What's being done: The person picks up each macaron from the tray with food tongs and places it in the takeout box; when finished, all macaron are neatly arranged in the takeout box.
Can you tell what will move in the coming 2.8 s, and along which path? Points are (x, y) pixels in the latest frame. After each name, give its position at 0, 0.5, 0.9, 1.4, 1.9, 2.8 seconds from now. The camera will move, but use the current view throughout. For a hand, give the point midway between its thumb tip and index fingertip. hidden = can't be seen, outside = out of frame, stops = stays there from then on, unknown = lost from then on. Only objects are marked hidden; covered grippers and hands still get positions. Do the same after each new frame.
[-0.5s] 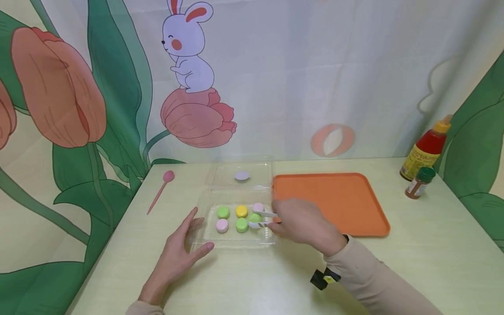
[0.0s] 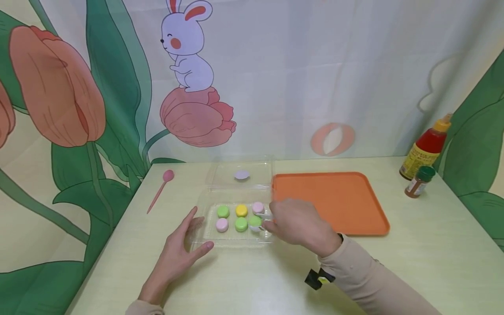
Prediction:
white food tongs: (267, 224) (268, 219) (273, 208) (312, 171) (379, 170) (393, 195)
right hand: (271, 220) (280, 217) (285, 211) (320, 181) (371, 178) (387, 198)

